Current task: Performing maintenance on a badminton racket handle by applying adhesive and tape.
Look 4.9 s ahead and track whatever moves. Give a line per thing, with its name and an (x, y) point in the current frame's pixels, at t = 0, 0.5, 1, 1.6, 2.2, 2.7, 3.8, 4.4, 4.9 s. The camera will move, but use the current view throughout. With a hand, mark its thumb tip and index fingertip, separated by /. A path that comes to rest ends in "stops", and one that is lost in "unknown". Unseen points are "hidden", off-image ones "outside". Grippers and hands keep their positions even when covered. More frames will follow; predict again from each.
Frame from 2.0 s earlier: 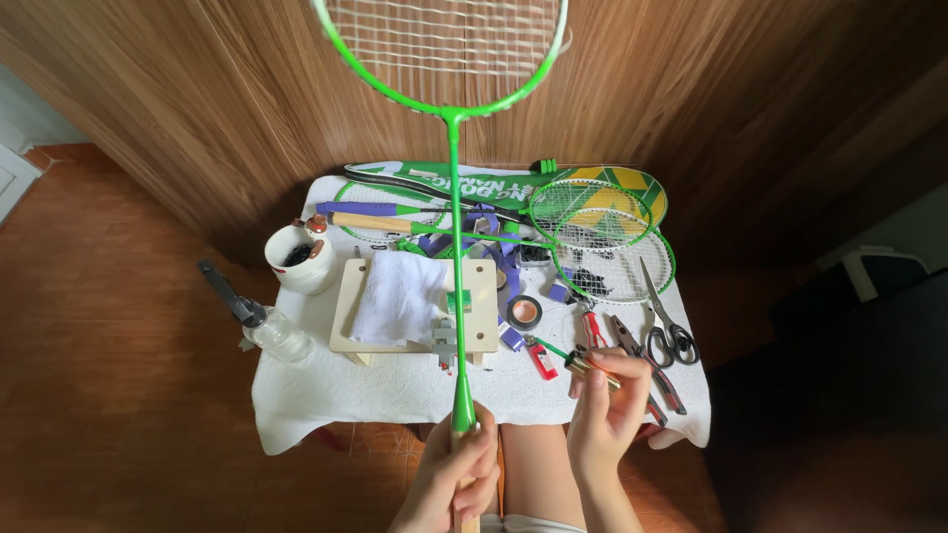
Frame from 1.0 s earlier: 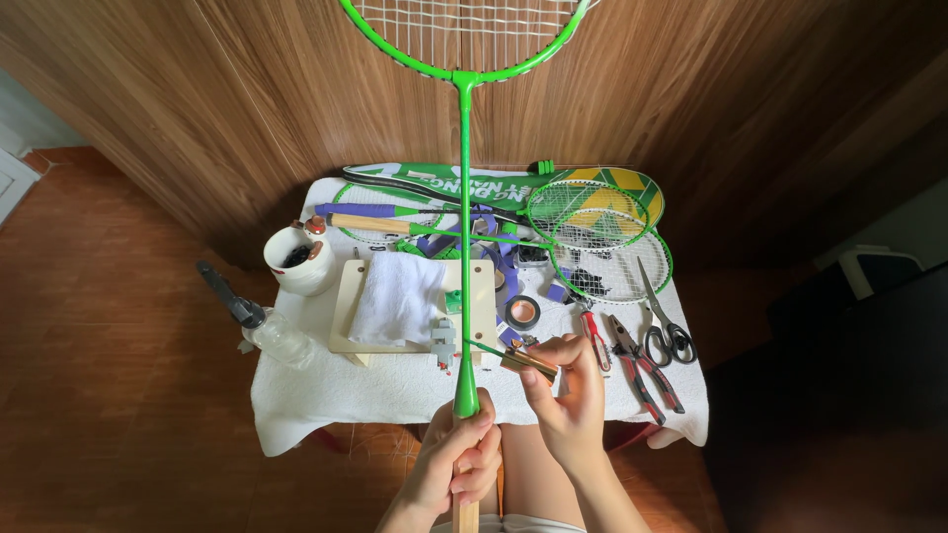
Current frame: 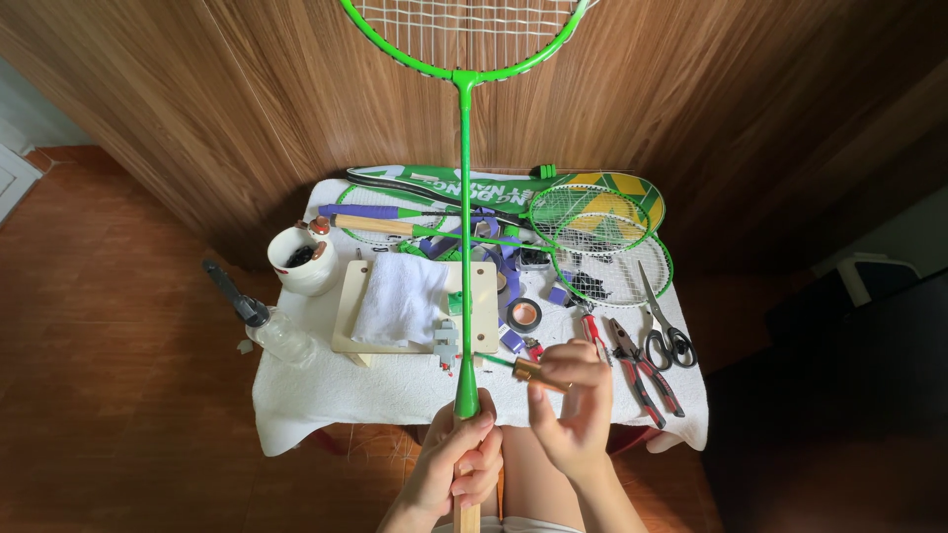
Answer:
green and white badminton racket with bare wooden handle: (465, 185) (471, 185) (474, 195) (529, 221) (534, 239) (556, 301) (562, 239) (543, 240) (522, 190)
gold nail polish cap with brush: (535, 373) (538, 374) (591, 370) (720, 408) (772, 443) (717, 432) (643, 447) stops
left hand: (485, 414)/(477, 431) (490, 417)/(484, 432) (490, 421)/(486, 430) (466, 419)/(459, 404) (406, 362)/(400, 343) (397, 354)/(396, 333) (494, 439)/(481, 404) (467, 429)/(459, 394) (390, 341)/(391, 308)
right hand: (528, 384)/(554, 370) (531, 386)/(554, 375) (587, 379)/(609, 367) (719, 414)/(741, 412) (768, 444)/(786, 444) (720, 440)/(733, 435) (646, 459)/(651, 445) (649, 463)/(653, 447) (633, 456)/(644, 434)

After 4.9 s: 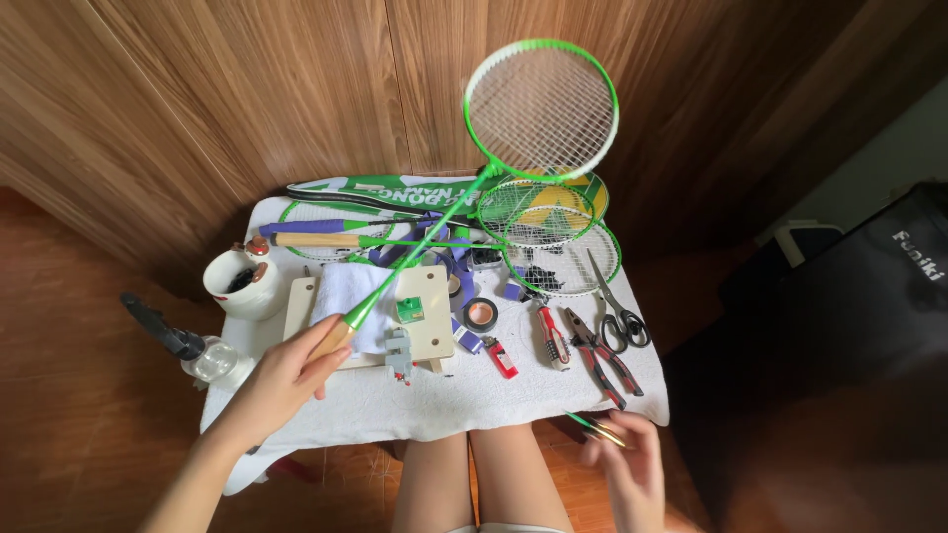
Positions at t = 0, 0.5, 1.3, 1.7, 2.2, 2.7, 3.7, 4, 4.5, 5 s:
green and white badminton racket with bare wooden handle: (468, 194) (443, 166) (417, 176) (412, 170) (407, 176) (406, 185) (415, 182) (419, 183) (426, 159) (310, 149)
gold nail polish cap with brush: (606, 434) (441, 294) (405, 291) (404, 298) (402, 299) (416, 299) (423, 296) (424, 295) (414, 302) (414, 302)
left hand: (347, 358)/(347, 324) (327, 368)/(320, 326) (316, 378)/(313, 341) (314, 378)/(312, 341) (311, 382)/(309, 346) (316, 388)/(316, 353) (329, 383)/(330, 352) (332, 383)/(331, 352) (372, 385)/(362, 351) (467, 374)/(459, 346)
right hand: (601, 443)/(609, 420) (464, 299)/(455, 265) (433, 293)/(411, 265) (422, 304)/(407, 280) (413, 321)/(403, 281) (426, 321)/(426, 295) (430, 321)/(439, 284) (430, 321)/(438, 287) (432, 316)/(440, 275) (467, 426)/(466, 349)

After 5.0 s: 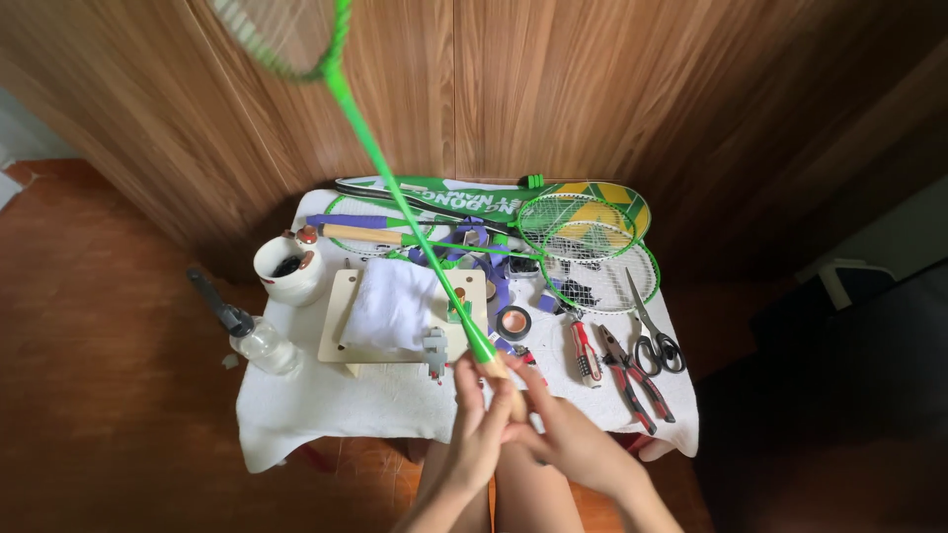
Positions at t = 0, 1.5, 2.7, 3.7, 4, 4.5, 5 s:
green and white badminton racket with bare wooden handle: (370, 148) (349, 385) (289, 411) (290, 402) (307, 396) (307, 393) (296, 394)
clear spray bottle with black trigger: (255, 339) (255, 339) (267, 321) (294, 316) stops
red-tipped screw handle of small grey vise: (436, 378) (450, 388) (449, 397) stops
left hand: (504, 378)/(496, 350) (460, 389)/(447, 388) (298, 340)/(257, 333) (305, 370)/(272, 361) (344, 433)/(334, 426) (412, 451)/(413, 443) (419, 456)/(421, 446)
right hand: (502, 430)/(504, 353) (577, 366)/(566, 337) (535, 361)/(514, 336) (533, 365)/(516, 340) (532, 364)/(516, 341) (529, 361)/(515, 341) (517, 363)/(499, 341)

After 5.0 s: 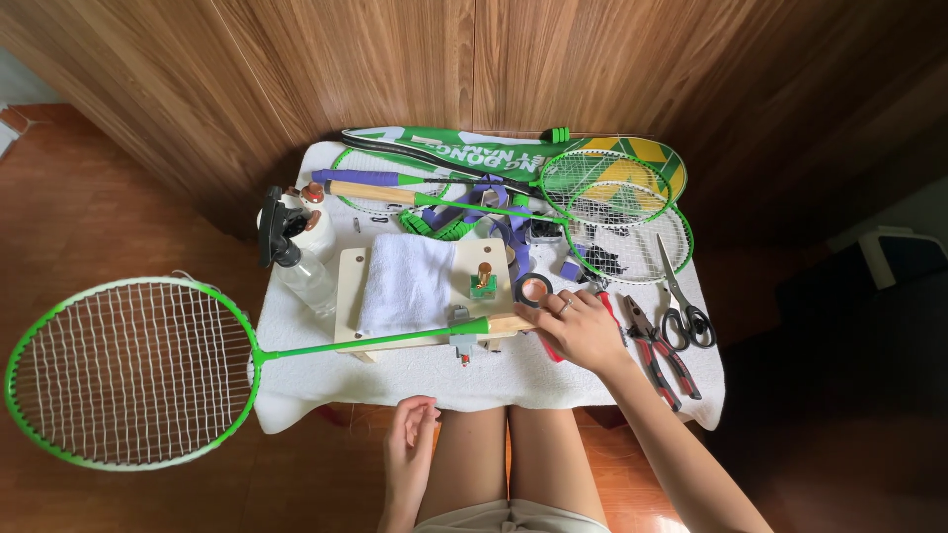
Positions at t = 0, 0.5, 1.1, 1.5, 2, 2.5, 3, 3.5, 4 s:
green and white badminton racket with bare wooden handle: (307, 351) (307, 348) (333, 371) (322, 420) (312, 436) (324, 350) (336, 339) (343, 343) (346, 346)
left hand: (431, 414)/(433, 404) (449, 394)/(444, 385) (472, 383)/(464, 374) (478, 398)/(471, 389) (473, 399)/(466, 390) (466, 398)/(459, 388) (467, 393)/(462, 385) (468, 379)/(455, 367) (473, 378)/(467, 366)
right hand: (534, 326)/(517, 303) (535, 327)/(521, 304) (573, 321)/(551, 315) (580, 329)/(575, 325) (576, 324)/(584, 321) (568, 325)/(556, 311) stops

